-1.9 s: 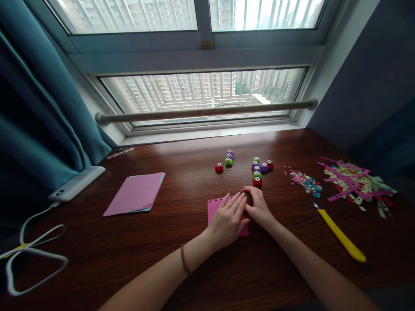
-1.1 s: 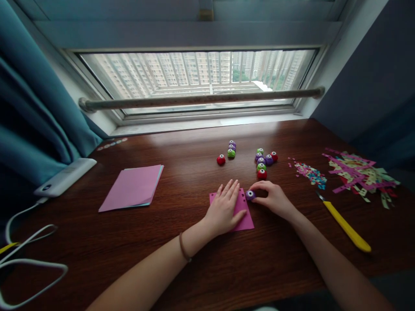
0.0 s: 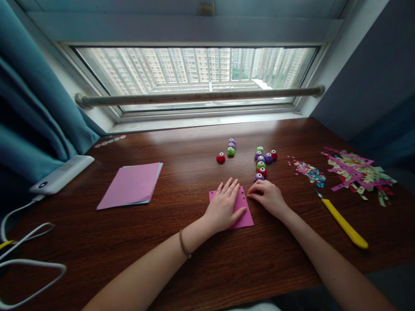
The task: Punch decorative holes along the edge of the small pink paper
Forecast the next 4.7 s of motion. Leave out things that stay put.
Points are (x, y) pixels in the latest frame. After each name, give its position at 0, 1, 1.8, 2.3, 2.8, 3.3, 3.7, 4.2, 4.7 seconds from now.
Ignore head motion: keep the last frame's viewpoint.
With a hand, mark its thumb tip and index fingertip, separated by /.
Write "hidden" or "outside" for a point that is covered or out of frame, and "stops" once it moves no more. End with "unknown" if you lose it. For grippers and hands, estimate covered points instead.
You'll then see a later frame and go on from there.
green craft punch: (231, 152) (231, 152) (231, 152) (231, 152) (230, 151) (230, 155) (249, 187) (252, 199) (249, 200)
right hand: (249, 194)/(249, 195) (294, 166)/(293, 165) (262, 181)/(258, 180) (249, 178)/(245, 176) (231, 156)/(231, 148) (230, 156)/(232, 152) (248, 190)/(249, 183) (254, 203)/(251, 196) (249, 207)/(250, 199)

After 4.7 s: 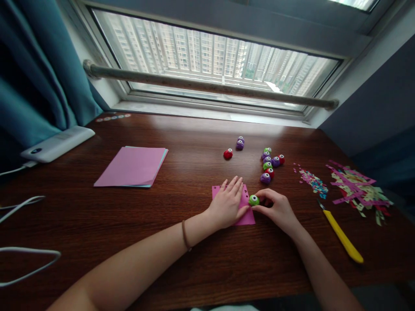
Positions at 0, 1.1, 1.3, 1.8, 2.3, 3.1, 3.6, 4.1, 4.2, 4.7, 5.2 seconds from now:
green craft punch: (254, 200) (250, 204) (250, 203) (250, 202) (250, 200) (264, 185) stops
left hand: (250, 208)/(245, 184) (253, 217)/(255, 185) (256, 220)/(257, 190) (260, 221)/(254, 194) (255, 215)/(253, 186) (253, 221)/(249, 184) stops
right hand: (253, 207)/(254, 199) (251, 196)/(251, 183) (252, 195)/(251, 184) (252, 195)/(251, 187) (251, 195)/(250, 187) (263, 189)/(269, 182) (252, 199)/(250, 199) (272, 185)/(272, 186) (292, 178)/(292, 179) (327, 176)/(326, 175) (269, 187)/(264, 191)

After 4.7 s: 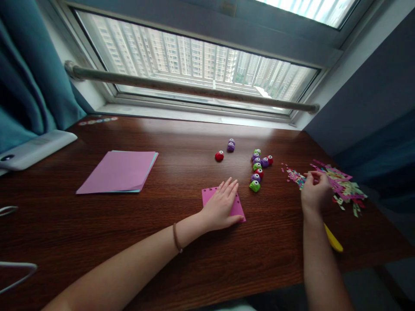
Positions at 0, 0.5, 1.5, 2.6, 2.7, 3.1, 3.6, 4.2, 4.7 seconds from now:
green craft punch: (254, 186) (254, 186) (241, 162) stops
purple craft punch: (231, 147) (231, 147) (231, 147) (231, 147) (231, 147) (229, 147) (224, 152) (250, 195) (250, 200)
right hand: (310, 175)/(309, 174) (259, 186)/(255, 191) (249, 169)/(243, 167) (254, 167)/(251, 169) (244, 162)/(243, 160) (231, 150)/(227, 139) (225, 156)/(221, 144) (253, 199)/(249, 190) (252, 206)/(248, 197)

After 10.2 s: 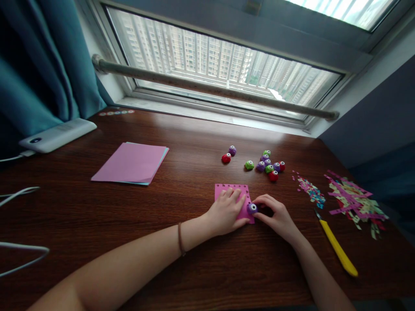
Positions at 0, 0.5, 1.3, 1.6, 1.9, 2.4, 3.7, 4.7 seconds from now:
purple craft punch: (252, 209) (252, 208) (252, 209) (252, 209) (253, 208) (253, 209) hidden (263, 195)
right hand: (256, 213)/(254, 206) (256, 213)/(254, 206) (256, 213)/(254, 206) (255, 213)/(254, 202) (256, 202)/(255, 190) (254, 203)/(255, 188) (252, 202)/(252, 193) (262, 199)/(263, 191)

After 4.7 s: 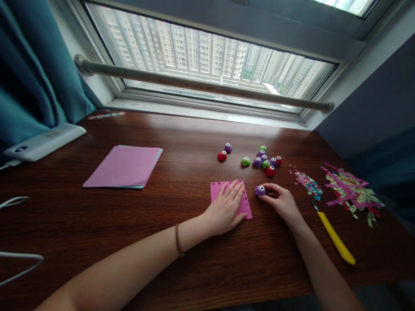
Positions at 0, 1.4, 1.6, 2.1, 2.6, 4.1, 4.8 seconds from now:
left hand: (246, 215)/(247, 187) (245, 206)/(248, 195) (245, 206)/(247, 195) (244, 206)/(247, 195) (245, 206)/(247, 194) (245, 207)/(247, 193) (247, 216)/(247, 191)
right hand: (259, 195)/(260, 187) (249, 207)/(251, 208) (250, 207)/(250, 207) (250, 206)/(251, 206) (252, 205)/(254, 207) (260, 191)/(260, 190) (295, 178)/(293, 177)

